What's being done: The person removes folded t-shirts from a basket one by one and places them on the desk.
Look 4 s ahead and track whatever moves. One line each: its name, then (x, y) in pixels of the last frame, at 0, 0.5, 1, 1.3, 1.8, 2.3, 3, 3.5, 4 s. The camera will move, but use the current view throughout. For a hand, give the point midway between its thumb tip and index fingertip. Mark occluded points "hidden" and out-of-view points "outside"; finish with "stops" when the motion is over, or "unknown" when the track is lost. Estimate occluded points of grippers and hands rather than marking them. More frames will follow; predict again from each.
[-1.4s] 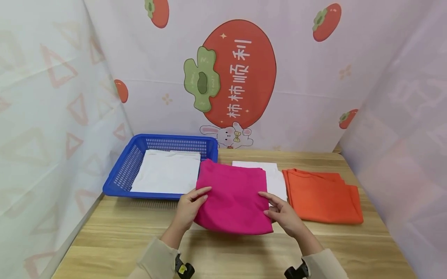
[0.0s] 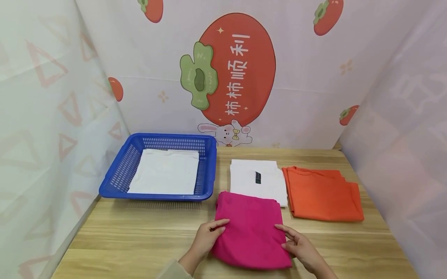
magenta folded t-shirt: (250, 230) (249, 235) (251, 235) (250, 235) (243, 240) stops
left hand: (228, 226) (226, 235) (225, 238) (224, 239) (211, 224) (195, 207) (166, 182) (151, 174) (139, 177)
right hand: (279, 238) (281, 244) (280, 245) (280, 245) (282, 227) (253, 208) (216, 186) (199, 174) (188, 176)

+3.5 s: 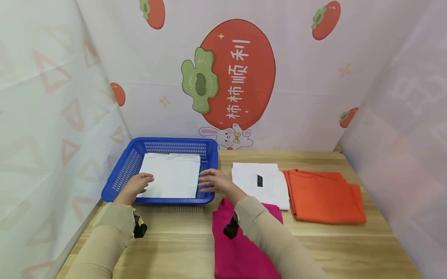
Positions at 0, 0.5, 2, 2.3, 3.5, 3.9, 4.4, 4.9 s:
plain white folded t-shirt: (170, 175) (170, 175) (171, 175) (171, 174) (176, 166) (196, 172) (232, 192) (259, 208)
left hand: (153, 178) (140, 181) (144, 176) (149, 178) (150, 163) (169, 170) (205, 188) (233, 204)
right hand: (200, 177) (189, 179) (189, 184) (188, 182) (199, 170) (222, 177) (260, 195) (289, 218)

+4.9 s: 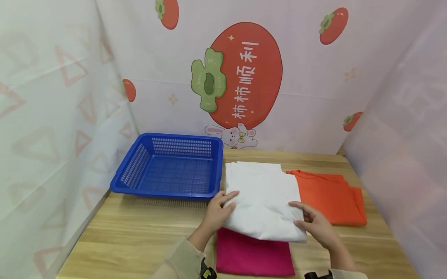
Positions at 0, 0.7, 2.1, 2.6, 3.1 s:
plain white folded t-shirt: (263, 204) (309, 232) (333, 249) stops
left hand: (238, 199) (281, 224) (310, 256) (306, 258) unknown
right hand: (292, 214) (340, 244) (373, 269) unknown

